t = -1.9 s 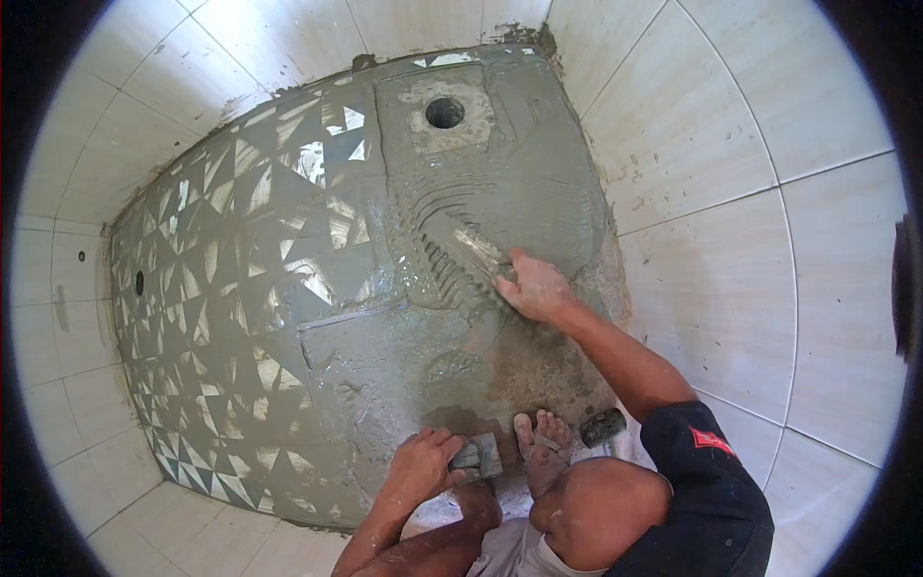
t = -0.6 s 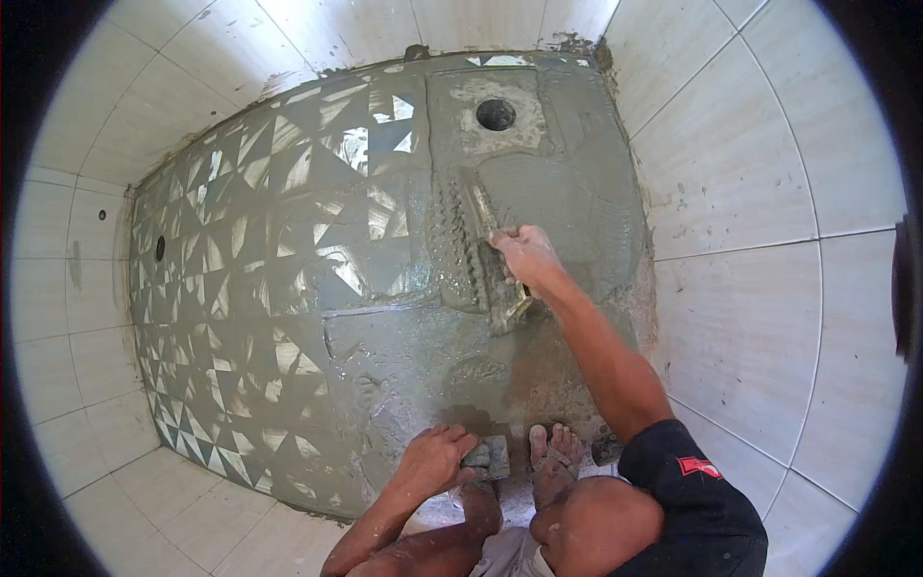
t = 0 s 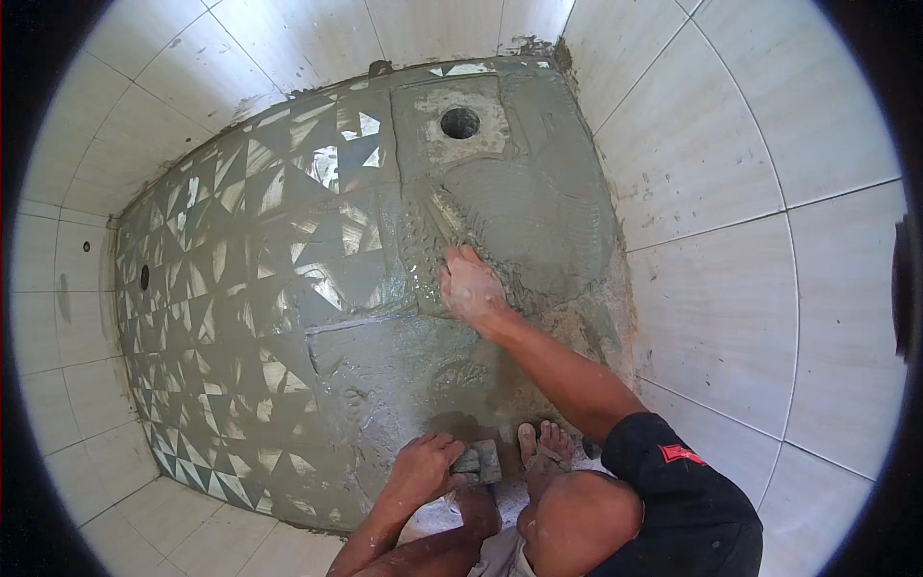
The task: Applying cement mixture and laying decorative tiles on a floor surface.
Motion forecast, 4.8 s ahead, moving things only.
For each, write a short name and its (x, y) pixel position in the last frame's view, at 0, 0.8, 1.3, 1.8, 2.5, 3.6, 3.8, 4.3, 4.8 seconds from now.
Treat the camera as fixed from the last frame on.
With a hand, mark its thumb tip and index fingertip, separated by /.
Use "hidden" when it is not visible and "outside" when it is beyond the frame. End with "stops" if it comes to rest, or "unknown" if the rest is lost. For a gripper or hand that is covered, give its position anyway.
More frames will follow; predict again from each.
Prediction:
notched steel trowel: (464, 245) (505, 226) (603, 269) (574, 264) (546, 248) (460, 236) (447, 250) (462, 238) (500, 226)
right hand: (440, 278)/(447, 270) (489, 256)/(490, 254) (582, 299)/(591, 290) (545, 306)/(550, 295) (532, 271)/(530, 276) (436, 273)/(433, 274) (426, 277)/(429, 266) (442, 263)/(453, 266) (488, 247)/(494, 238)

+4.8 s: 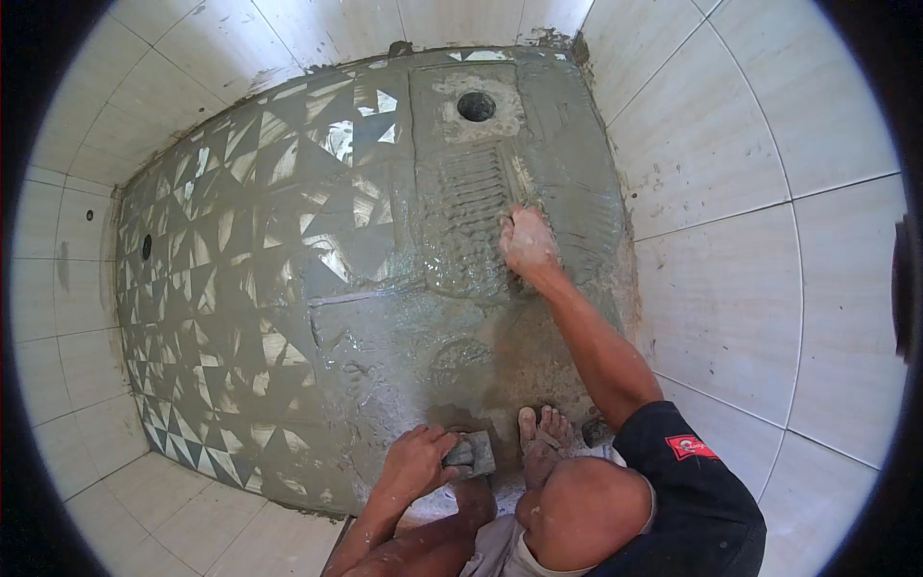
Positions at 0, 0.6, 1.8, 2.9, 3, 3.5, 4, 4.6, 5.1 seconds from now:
notched steel trowel: (521, 206) (547, 205) (522, 218) (529, 254) (491, 243) (470, 219) (568, 219) (618, 229) (593, 227)
right hand: (508, 226)/(514, 218) (535, 232)/(537, 234) (501, 240)/(507, 236) (512, 272)/(513, 261) (479, 266)/(478, 253) (445, 243)/(450, 240) (549, 238)/(550, 229) (598, 247)/(604, 240) (594, 212)/(593, 214)

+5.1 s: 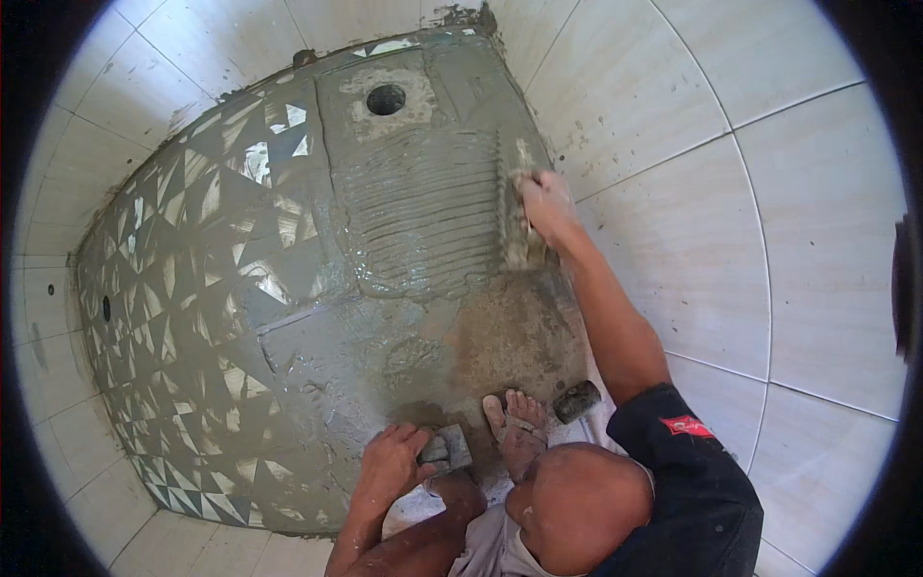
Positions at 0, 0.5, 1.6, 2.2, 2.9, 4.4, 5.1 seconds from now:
notched steel trowel: (525, 199) (557, 270) (471, 83) (530, 162) (548, 252) (509, 89) (464, 85)
left hand: (431, 472)/(430, 437) (432, 469)/(428, 437) (414, 454)/(407, 422) (443, 456)/(446, 420) (434, 459)/(437, 424) (425, 455)/(419, 423) (425, 455)/(417, 425)
right hand: (522, 183)/(523, 185) (554, 276)/(550, 272) (417, 98)/(425, 89) (473, 179)/(485, 166) (522, 260)/(523, 266) (489, 115)/(488, 106) (442, 99)/(445, 92)

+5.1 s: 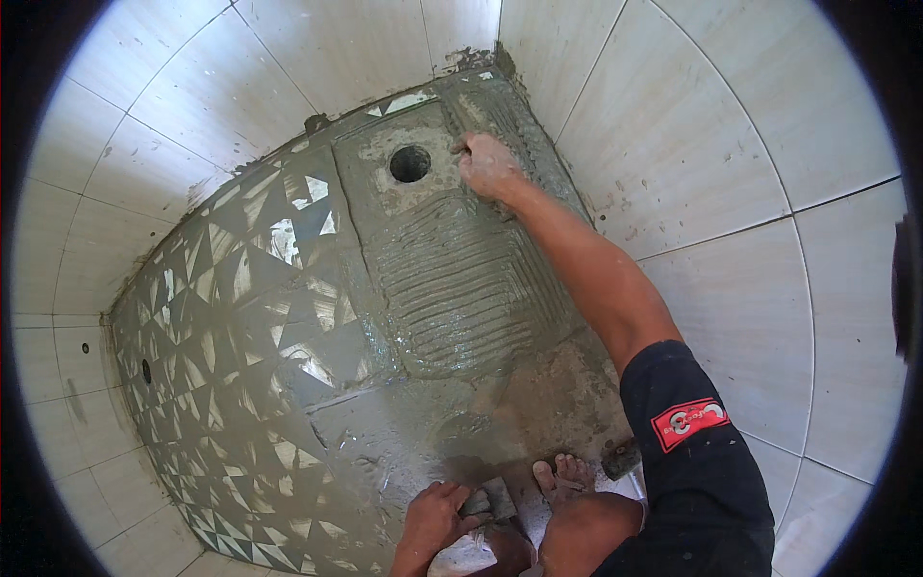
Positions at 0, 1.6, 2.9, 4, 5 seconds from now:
notched steel trowel: (480, 141) (470, 144) (498, 152) (493, 252) (609, 290)
right hand: (459, 161)/(461, 151) (452, 180)/(450, 169) (473, 156)/(478, 145) (477, 282)/(469, 265) (587, 339)/(587, 323)

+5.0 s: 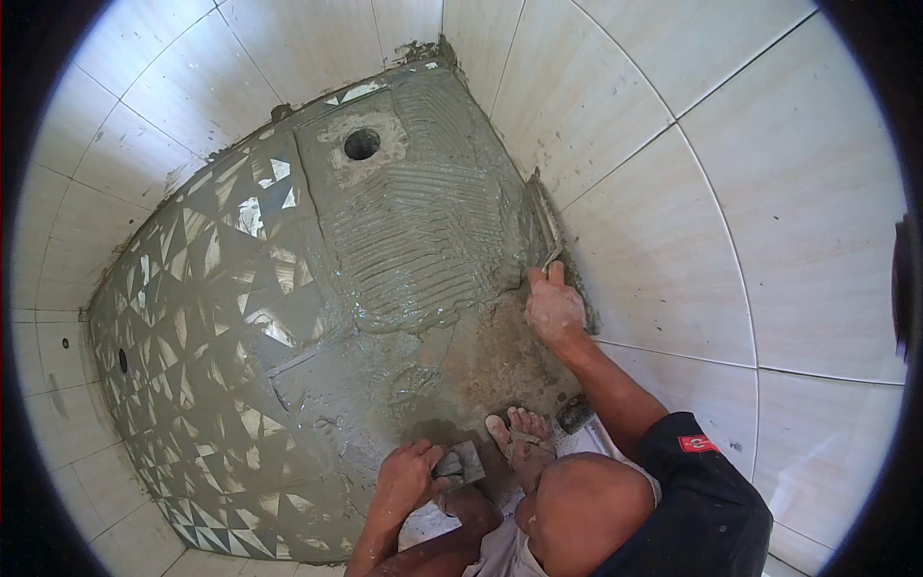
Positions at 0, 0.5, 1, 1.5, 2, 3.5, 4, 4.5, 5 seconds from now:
notched steel trowel: (554, 248) (519, 228) (525, 199) (502, 251) (567, 275) (565, 269) (517, 201) (437, 247) (487, 214)
right hand: (536, 295)/(535, 280) (501, 273)/(502, 256) (538, 227)/(531, 220) (478, 295)/(478, 297) (568, 299)/(565, 298) (544, 312)/(540, 301) (502, 249)/(498, 235) (426, 300)/(420, 290) (472, 264)/(468, 252)

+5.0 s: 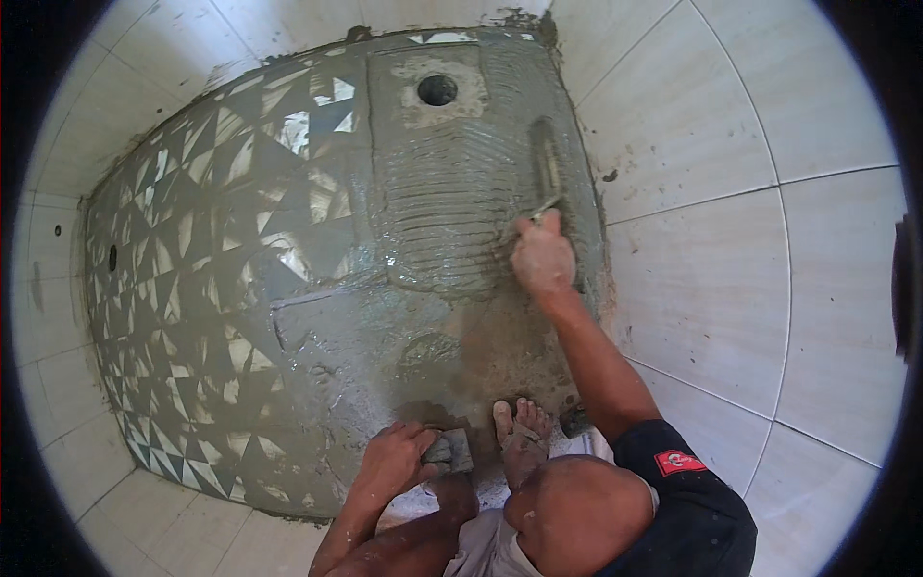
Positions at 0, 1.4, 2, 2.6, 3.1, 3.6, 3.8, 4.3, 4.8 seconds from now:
notched steel trowel: (548, 199) (505, 203) (418, 205) (427, 205) (452, 197) (421, 203) (426, 203) (409, 209) (433, 215)
right hand: (521, 244)/(518, 231) (481, 237)/(478, 224) (399, 236)/(386, 235) (397, 235)/(390, 228) (422, 227)/(416, 218) (401, 252)/(397, 245) (403, 244)/(398, 237) (382, 257)/(383, 242) (406, 249)/(398, 240)

